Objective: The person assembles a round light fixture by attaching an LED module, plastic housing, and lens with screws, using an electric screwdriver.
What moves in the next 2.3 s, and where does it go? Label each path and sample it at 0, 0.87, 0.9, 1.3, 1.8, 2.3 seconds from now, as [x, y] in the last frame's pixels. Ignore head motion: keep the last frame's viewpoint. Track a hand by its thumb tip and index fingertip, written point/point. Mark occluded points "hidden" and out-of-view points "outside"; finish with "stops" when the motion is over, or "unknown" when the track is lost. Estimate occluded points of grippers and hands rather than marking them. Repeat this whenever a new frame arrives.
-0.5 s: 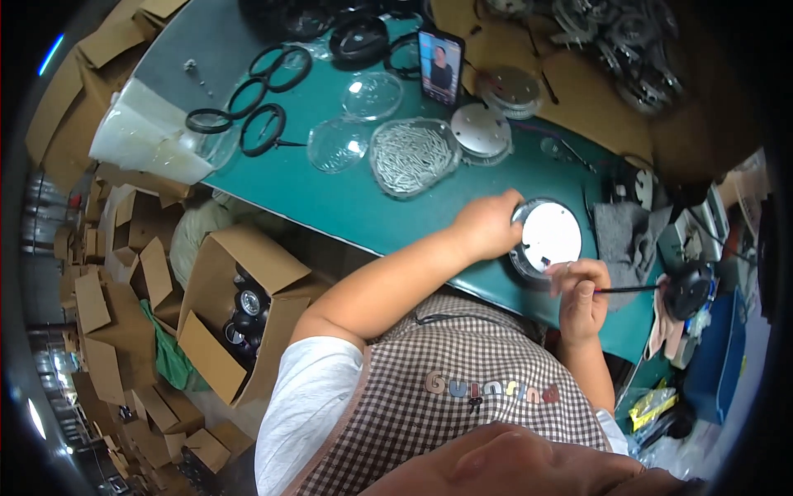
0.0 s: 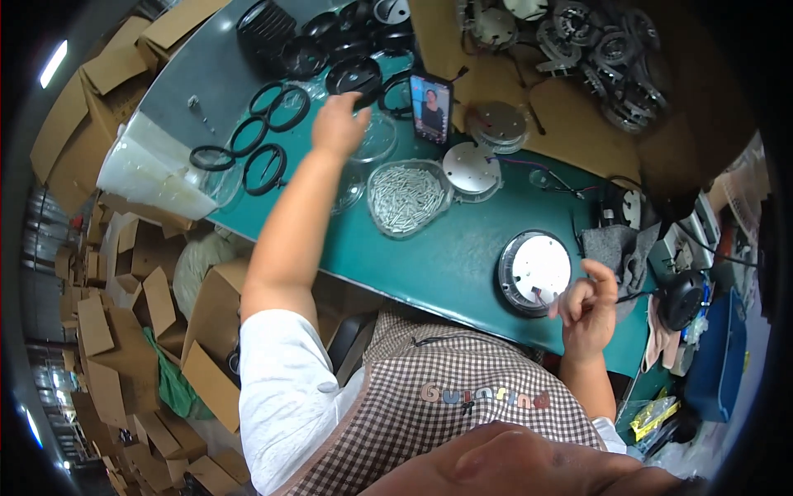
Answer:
black round housing cover: [353, 81] [343, 106] [354, 114] [517, 231] [534, 268] [540, 271]
round LED module assembly with cable: [535, 272] [537, 272] [536, 272] [538, 280] [560, 308] hidden
left hand: [366, 110]/[357, 94] [307, 114]/[306, 95] [310, 121]/[311, 100] [457, 193]/[480, 182] [489, 225]/[509, 221] [515, 233]/[513, 233]
right hand: [623, 307]/[585, 258] [575, 272]/[568, 254] [572, 272]/[566, 254] [535, 271]/[530, 265] [566, 295]/[576, 249] [593, 348]/[616, 335]

